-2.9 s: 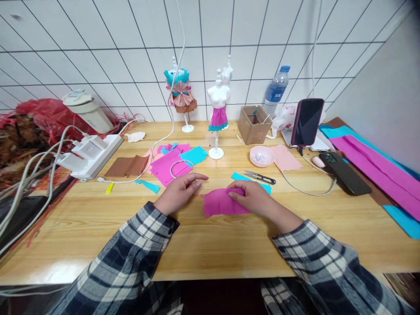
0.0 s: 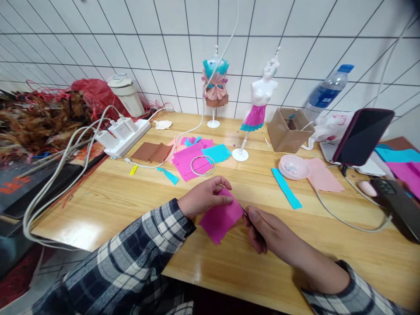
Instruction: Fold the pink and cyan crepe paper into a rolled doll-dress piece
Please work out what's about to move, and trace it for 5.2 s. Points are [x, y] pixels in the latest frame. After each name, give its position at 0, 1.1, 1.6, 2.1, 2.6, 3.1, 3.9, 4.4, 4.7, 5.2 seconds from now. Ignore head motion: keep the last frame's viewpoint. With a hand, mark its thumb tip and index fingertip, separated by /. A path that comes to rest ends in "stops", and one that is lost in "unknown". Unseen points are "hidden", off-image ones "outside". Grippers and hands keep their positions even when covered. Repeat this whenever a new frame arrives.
black thread snips: [248, 219] [247, 208] [245, 214] [243, 213] [243, 211] [241, 211] [240, 208] stops

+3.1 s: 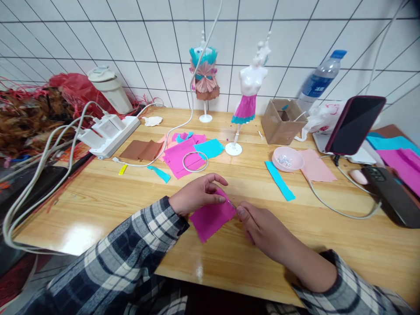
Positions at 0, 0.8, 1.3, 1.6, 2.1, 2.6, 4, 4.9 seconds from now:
magenta crepe paper rectangle: [212, 217] [212, 218] [212, 220] [213, 219] [214, 217] [215, 216] [218, 211] [216, 215]
black thread snips: [234, 207] [232, 204] [232, 204] [233, 203] [233, 202] [235, 203] [232, 200] [231, 198]
left hand: [227, 201]/[225, 187] [230, 201]/[225, 185] [230, 201]/[224, 185] [230, 201]/[225, 184] [229, 198]/[225, 184] [229, 198]/[225, 183] [229, 191]/[222, 178] [233, 196]/[224, 179]
right hand: [237, 208]/[242, 224] [235, 207]/[237, 219] [235, 207]/[237, 218] [235, 207]/[238, 219] [235, 206]/[238, 218] [237, 204]/[240, 222] [235, 201]/[235, 214] [234, 200]/[234, 211]

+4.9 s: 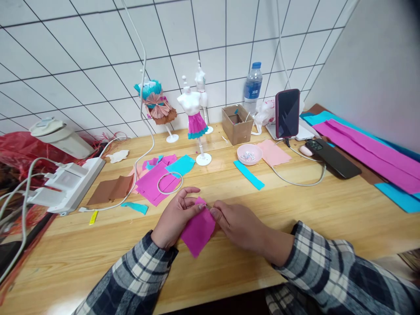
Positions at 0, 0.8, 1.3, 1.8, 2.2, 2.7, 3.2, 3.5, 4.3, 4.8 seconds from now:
magenta crepe paper rectangle: [198, 230] [200, 231] [200, 234] [200, 237] [200, 238] [199, 239] [194, 222] [193, 221] [194, 222] [195, 227]
black thread snips: [209, 208] [209, 208] [208, 209] [208, 210] [208, 211] [207, 212] [217, 198] [214, 204] [218, 198] [229, 190]
left hand: [207, 206]/[199, 192] [208, 207]/[201, 193] [210, 210]/[203, 194] [212, 214]/[206, 195] [210, 216]/[206, 195] [210, 219]/[208, 197] [198, 198]/[191, 182] [198, 198]/[190, 182] [198, 199]/[192, 183] [202, 202]/[197, 185]
right hand: [211, 209]/[216, 219] [212, 210]/[217, 219] [211, 211]/[216, 219] [211, 212]/[212, 218] [210, 214]/[213, 221] [210, 214]/[214, 223] [219, 196]/[221, 210] [217, 200]/[222, 218] [220, 191]/[222, 209] [221, 197]/[222, 200]

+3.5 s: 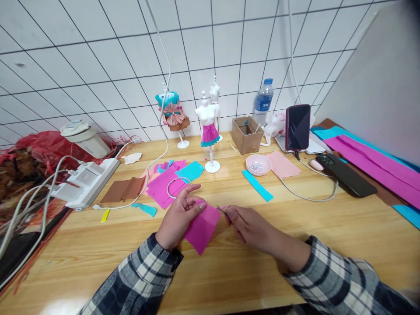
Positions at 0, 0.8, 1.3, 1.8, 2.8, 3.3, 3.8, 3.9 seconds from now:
magenta crepe paper rectangle: [201, 227] [202, 229] [203, 234] [217, 225] [216, 212] [222, 207] stops
black thread snips: [224, 212] [228, 206] [238, 199] [249, 179] [245, 178] stops
thin white tape roll: [179, 187] [179, 187] [179, 187] [179, 187] [168, 174] [204, 189] [215, 199] [213, 197]
left hand: [208, 204]/[200, 187] [208, 205]/[201, 189] [211, 208]/[206, 191] [225, 207]/[231, 194] [172, 177]/[169, 180] [201, 197]/[200, 193] [217, 216]/[225, 217] [215, 215]/[224, 212]
right hand: [226, 207]/[230, 227] [230, 200]/[230, 217] [230, 205]/[231, 209] [248, 182]/[245, 171] [219, 221]/[212, 210] [227, 200]/[222, 192] [224, 208]/[221, 188] [224, 206]/[222, 194]

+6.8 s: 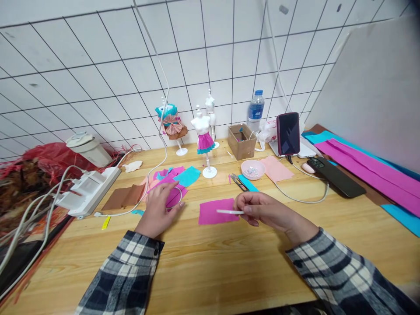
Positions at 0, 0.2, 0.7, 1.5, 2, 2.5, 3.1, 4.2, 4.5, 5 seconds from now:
white tape strip: [230, 212] [223, 232] [217, 216] [218, 211] [206, 218] stops
left hand: [184, 201]/[179, 183] [196, 222]/[211, 207] [207, 217]/[210, 221] [201, 214]/[205, 212] [201, 224]/[206, 216] [201, 225]/[207, 216] [201, 225]/[206, 215] [201, 219]/[205, 215] stops
right hand: [242, 213]/[243, 215] [238, 229]/[241, 226] [247, 190]/[245, 176] [223, 203]/[218, 207] [211, 218]/[212, 215] [212, 219]/[213, 218] stops

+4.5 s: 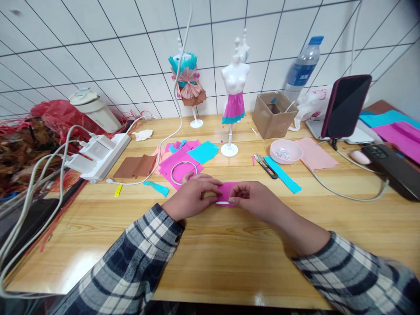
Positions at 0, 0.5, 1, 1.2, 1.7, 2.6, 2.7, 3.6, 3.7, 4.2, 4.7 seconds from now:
white tape strip: [223, 203] [223, 202] [223, 202] [223, 202] [224, 204] [227, 203] [227, 204] [237, 203] stops
left hand: [217, 198]/[221, 196] [217, 199]/[221, 195] [218, 199]/[221, 195] [218, 199]/[222, 196] [219, 201]/[221, 196] [218, 200]/[222, 196] [218, 200]/[222, 196] [245, 240]/[239, 202] stops
right hand: [230, 201]/[231, 203] [229, 200]/[230, 202] [229, 201]/[230, 202] [230, 202]/[230, 204] [231, 202]/[232, 204] [244, 204]/[243, 203] [244, 204]/[243, 203] [242, 201]/[244, 199] [246, 202]/[245, 199] [251, 198]/[252, 199] [252, 198]/[254, 199]

